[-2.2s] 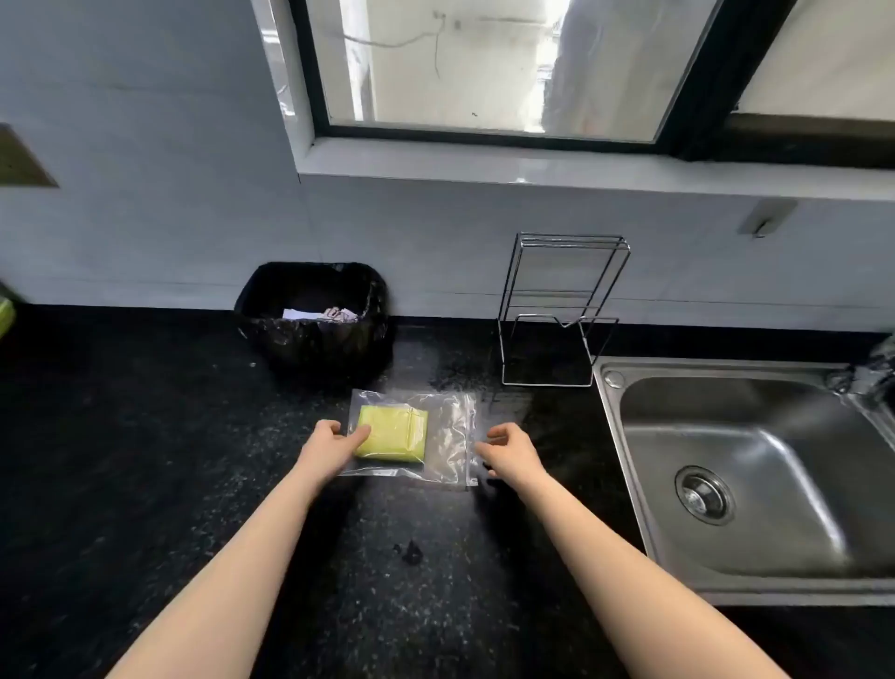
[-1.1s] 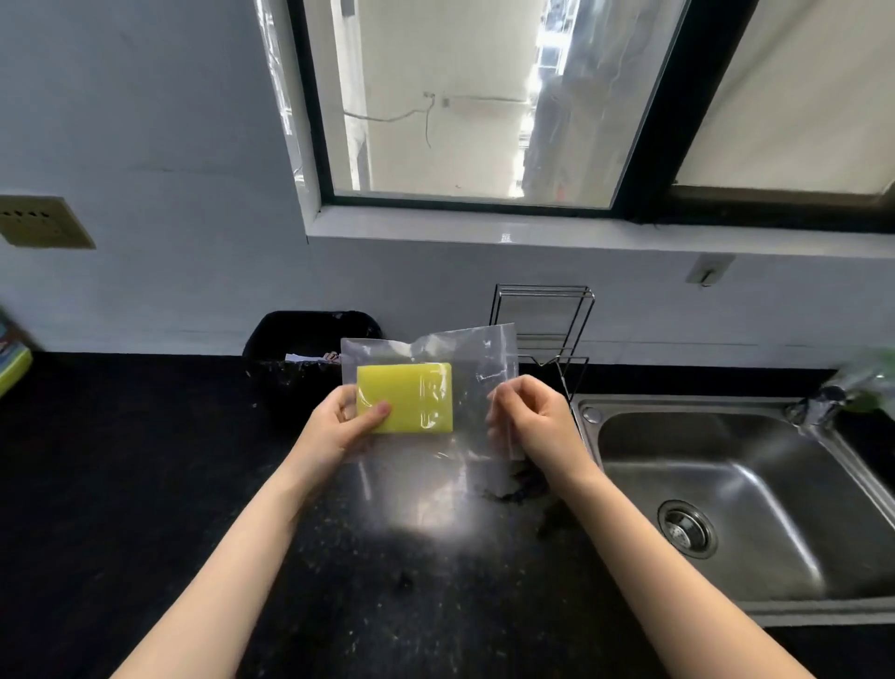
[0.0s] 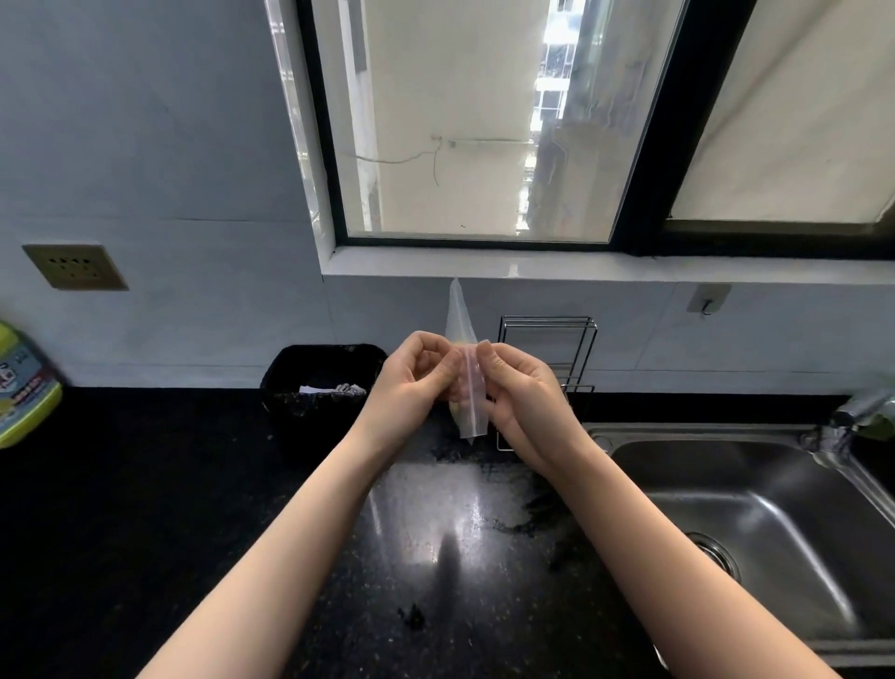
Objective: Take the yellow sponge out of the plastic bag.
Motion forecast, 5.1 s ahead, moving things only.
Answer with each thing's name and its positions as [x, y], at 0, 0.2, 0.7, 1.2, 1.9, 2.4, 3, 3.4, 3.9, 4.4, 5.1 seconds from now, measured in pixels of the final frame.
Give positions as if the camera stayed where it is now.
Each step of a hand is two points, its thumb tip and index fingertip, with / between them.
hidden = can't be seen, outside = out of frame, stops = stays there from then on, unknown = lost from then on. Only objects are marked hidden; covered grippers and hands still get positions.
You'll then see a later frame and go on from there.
yellow sponge: [460, 402] [458, 408] [461, 418] [454, 420] [444, 382] [434, 385] [411, 394] [422, 391] [441, 408] [442, 416] [468, 415]
clear plastic bag: [466, 370] [465, 373] [461, 380] [458, 392] [452, 386] [449, 381] [437, 385] [446, 384] [462, 399] [460, 407] [441, 410]
left hand: [460, 354]/[457, 359] [457, 356]/[454, 365] [466, 362]/[461, 374] [463, 380]/[453, 402] [444, 370]/[438, 397] [398, 374]/[381, 393] [373, 370]/[384, 393] [393, 389]/[403, 386] [414, 405]/[419, 396] [415, 409]/[417, 395] [383, 410]/[384, 416]
right hand: [477, 346]/[448, 357] [477, 350]/[455, 358] [463, 366]/[464, 372] [451, 381]/[464, 399] [474, 372]/[478, 396] [516, 377]/[527, 393] [515, 369]/[515, 387] [533, 378]/[555, 384] [502, 405]/[483, 384] [483, 430]/[471, 393] [491, 419]/[486, 401]

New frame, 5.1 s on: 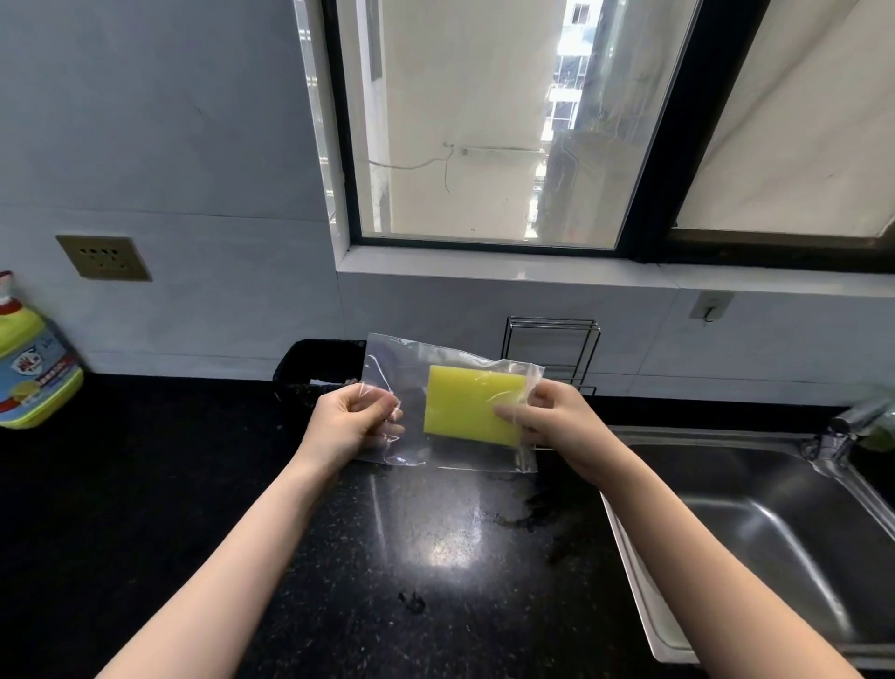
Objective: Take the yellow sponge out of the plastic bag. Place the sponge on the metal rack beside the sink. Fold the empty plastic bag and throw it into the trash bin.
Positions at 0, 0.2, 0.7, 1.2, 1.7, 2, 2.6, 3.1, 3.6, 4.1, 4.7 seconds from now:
yellow sponge: [474, 405] [498, 405] [521, 408] [501, 420] [502, 399] [531, 376] [555, 316] [561, 311] stops
clear plastic bag: [447, 403] [416, 412] [419, 484] [425, 514] [425, 514] [425, 514] [425, 514] [425, 514] [425, 514] [425, 514] [417, 515]
left hand: [393, 399]/[393, 404] [367, 411]/[368, 417] [372, 473]/[380, 474] [404, 449]/[403, 438] [485, 427]/[464, 362] [520, 397]/[495, 348] [550, 327]/[534, 309] [545, 319]/[528, 309] [504, 332]/[501, 328] [411, 424]/[415, 433] [388, 497]/[393, 495]
right hand: [495, 409]/[491, 392] [515, 404]/[514, 389] [538, 404]/[536, 396] [517, 417]/[516, 410] [519, 395]/[516, 391] [550, 366]/[570, 373] [569, 333]/[580, 321] [590, 323]/[585, 318] [600, 332]/[602, 320] [523, 414]/[521, 419] [457, 502]/[472, 510]

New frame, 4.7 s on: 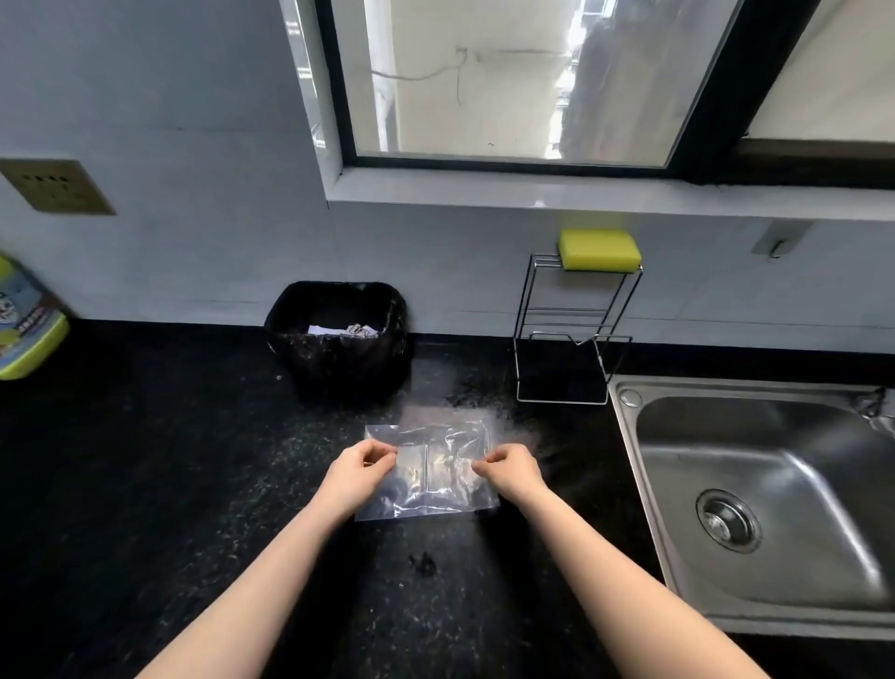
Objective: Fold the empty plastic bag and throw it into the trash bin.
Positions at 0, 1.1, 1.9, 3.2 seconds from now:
clear plastic bag: [428, 469] [449, 384] [438, 341] [362, 322]
left hand: [394, 460]/[399, 458] [390, 383]/[388, 385] [429, 345]/[437, 347] [328, 320]/[336, 318]
right hand: [470, 464]/[486, 474] [508, 388]/[513, 377] [427, 412]/[416, 360] [477, 392]/[475, 398]

